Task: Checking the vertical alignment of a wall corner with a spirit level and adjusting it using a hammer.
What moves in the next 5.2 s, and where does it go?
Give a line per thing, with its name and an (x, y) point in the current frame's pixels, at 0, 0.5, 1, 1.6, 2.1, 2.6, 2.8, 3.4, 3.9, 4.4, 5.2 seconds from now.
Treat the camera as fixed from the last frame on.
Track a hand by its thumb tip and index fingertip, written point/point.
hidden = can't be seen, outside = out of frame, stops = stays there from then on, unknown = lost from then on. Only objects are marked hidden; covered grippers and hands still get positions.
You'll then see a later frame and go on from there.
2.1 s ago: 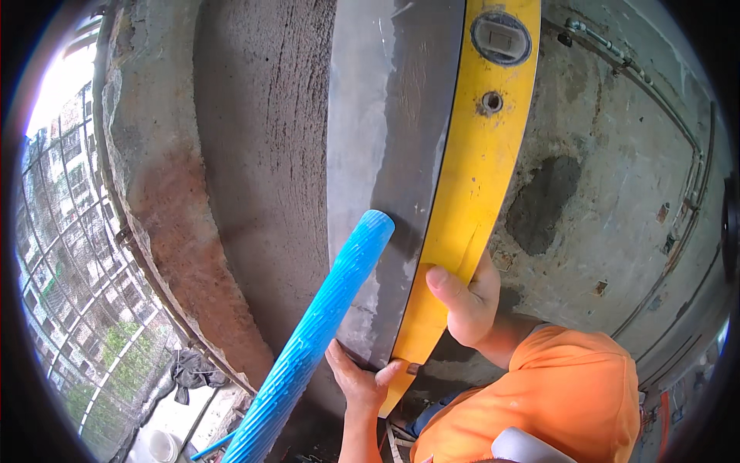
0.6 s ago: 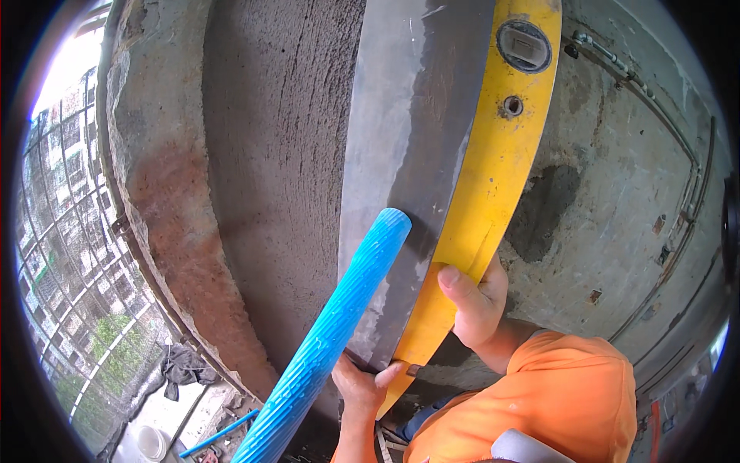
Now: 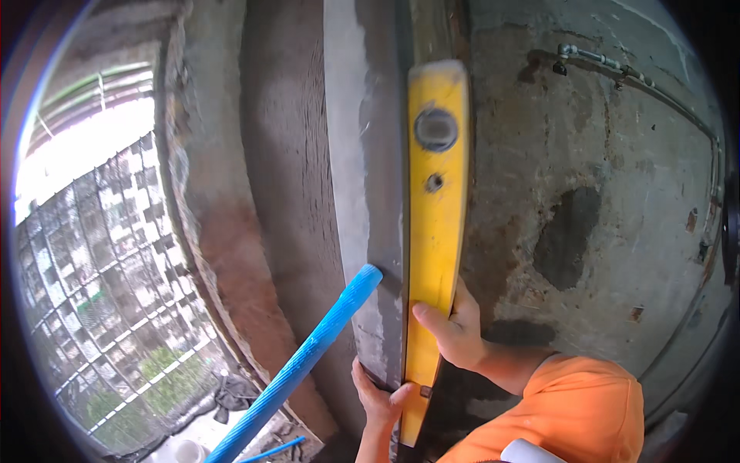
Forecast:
yellow spirit level: (435, 255) (512, 268) (496, 364) outside outside outside stops
claw hammer with wooden handle: hidden hidden hidden hidden outside outside outside (358, 442) (388, 421) (189, 195) (193, 161)
left hand: (417, 386)/(357, 357) (403, 380)/(348, 357) (504, 381)/(481, 366) outside outside outside outside (387, 422)/(355, 421) (382, 346)/(337, 339) (395, 328)/(338, 329) (393, 326)/(337, 325)
right hand: (421, 308)/(423, 280) (490, 299)/(482, 272) (501, 276)/(488, 279) (473, 367)/(468, 370) (441, 450)/(444, 454) outside outside (358, 462)/(317, 450) outside/(316, 462) (187, 152)/(181, 158) (190, 126)/(184, 136)

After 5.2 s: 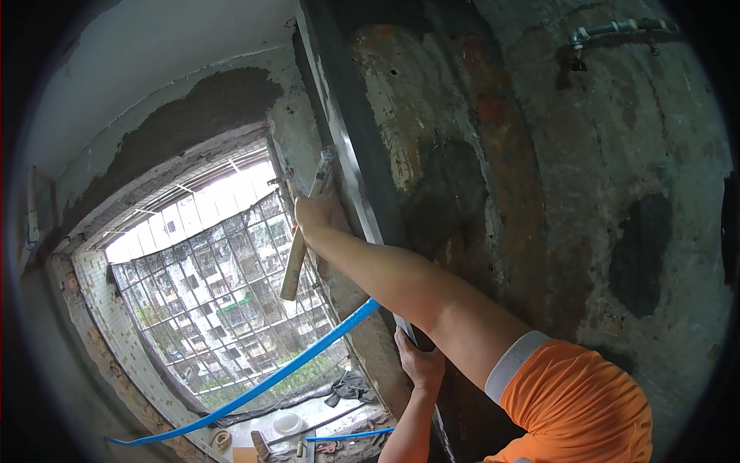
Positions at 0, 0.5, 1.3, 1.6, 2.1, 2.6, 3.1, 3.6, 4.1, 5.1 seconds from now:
yellow spirit level: outside outside outside outside outside outside outside outside outside (565, 380)
claw hammer with wooden handle: (305, 223) (309, 217) (304, 221) (298, 223) (316, 316) (409, 439) outside outside hidden hidden
left hand: (441, 334)/(401, 328) (441, 335)/(399, 330) (440, 336)/(399, 329) (439, 337)/(396, 332) (431, 359)/(386, 351) (439, 398)/(414, 395) outside outside outside (552, 397)/(539, 375)
right hand: (298, 205)/(297, 208) (311, 188)/(307, 196) (308, 190)/(305, 198) (302, 194)/(296, 198) (289, 303)/(293, 304) (399, 449)/(392, 442) (508, 454)/(507, 452) outside outside unknown

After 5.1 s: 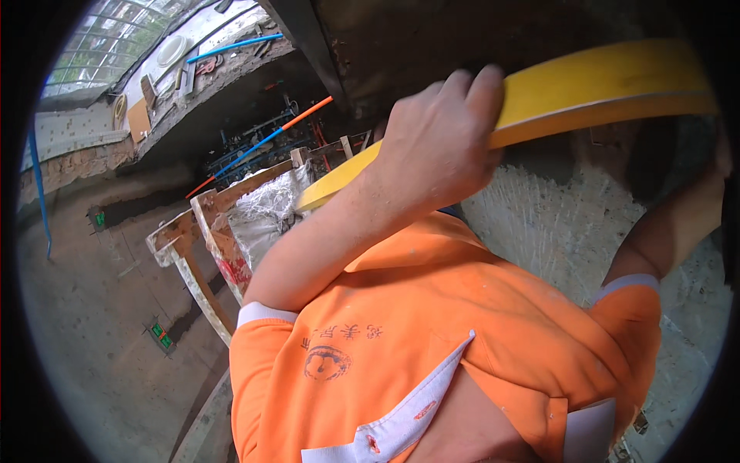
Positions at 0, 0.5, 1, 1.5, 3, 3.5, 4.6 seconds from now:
yellow spirit level: (509, 110) (476, 51) (355, 72) (342, 82) (348, 85) (352, 85) (346, 88)
left hand: (481, 134)/(490, 77) outside (306, 89)/(296, 84) (316, 97)/(310, 94) (322, 99)/(317, 100) stops

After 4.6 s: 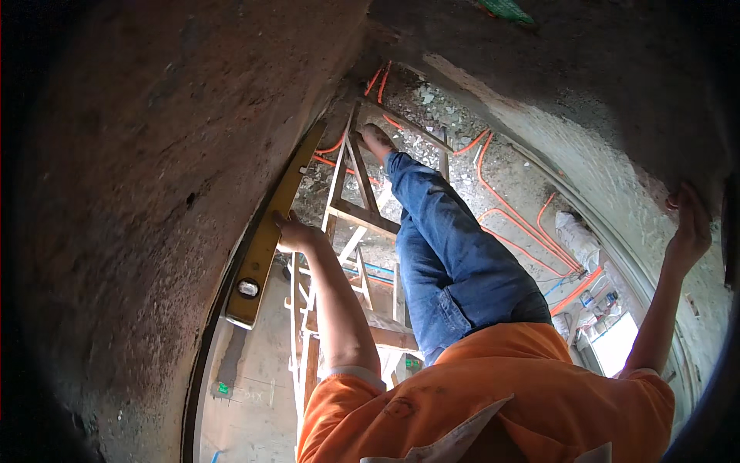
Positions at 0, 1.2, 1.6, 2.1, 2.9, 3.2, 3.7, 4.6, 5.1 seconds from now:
left hand: (273, 214)/(271, 212) outside (401, 344)/(336, 329) (149, 324)/(154, 307) unknown

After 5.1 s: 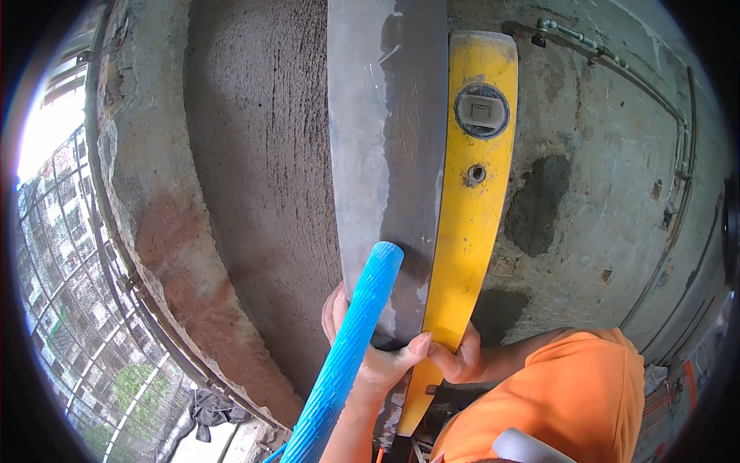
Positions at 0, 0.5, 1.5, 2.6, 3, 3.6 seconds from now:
yellow spirit level: (462, 260) (461, 258) (486, 205) (477, 203) (501, 217) (546, 234)
left hand: (437, 339)/(341, 286) (435, 338)/(342, 283) (424, 326)/(351, 290) (423, 328)/(346, 289) (465, 382)/(429, 379) (482, 381)/(476, 360)
right hand: (426, 343)/(424, 331) (426, 341)/(423, 327) (471, 250)/(466, 229) (466, 252)/(461, 230) (488, 271)/(477, 253) (542, 289)/(520, 270)

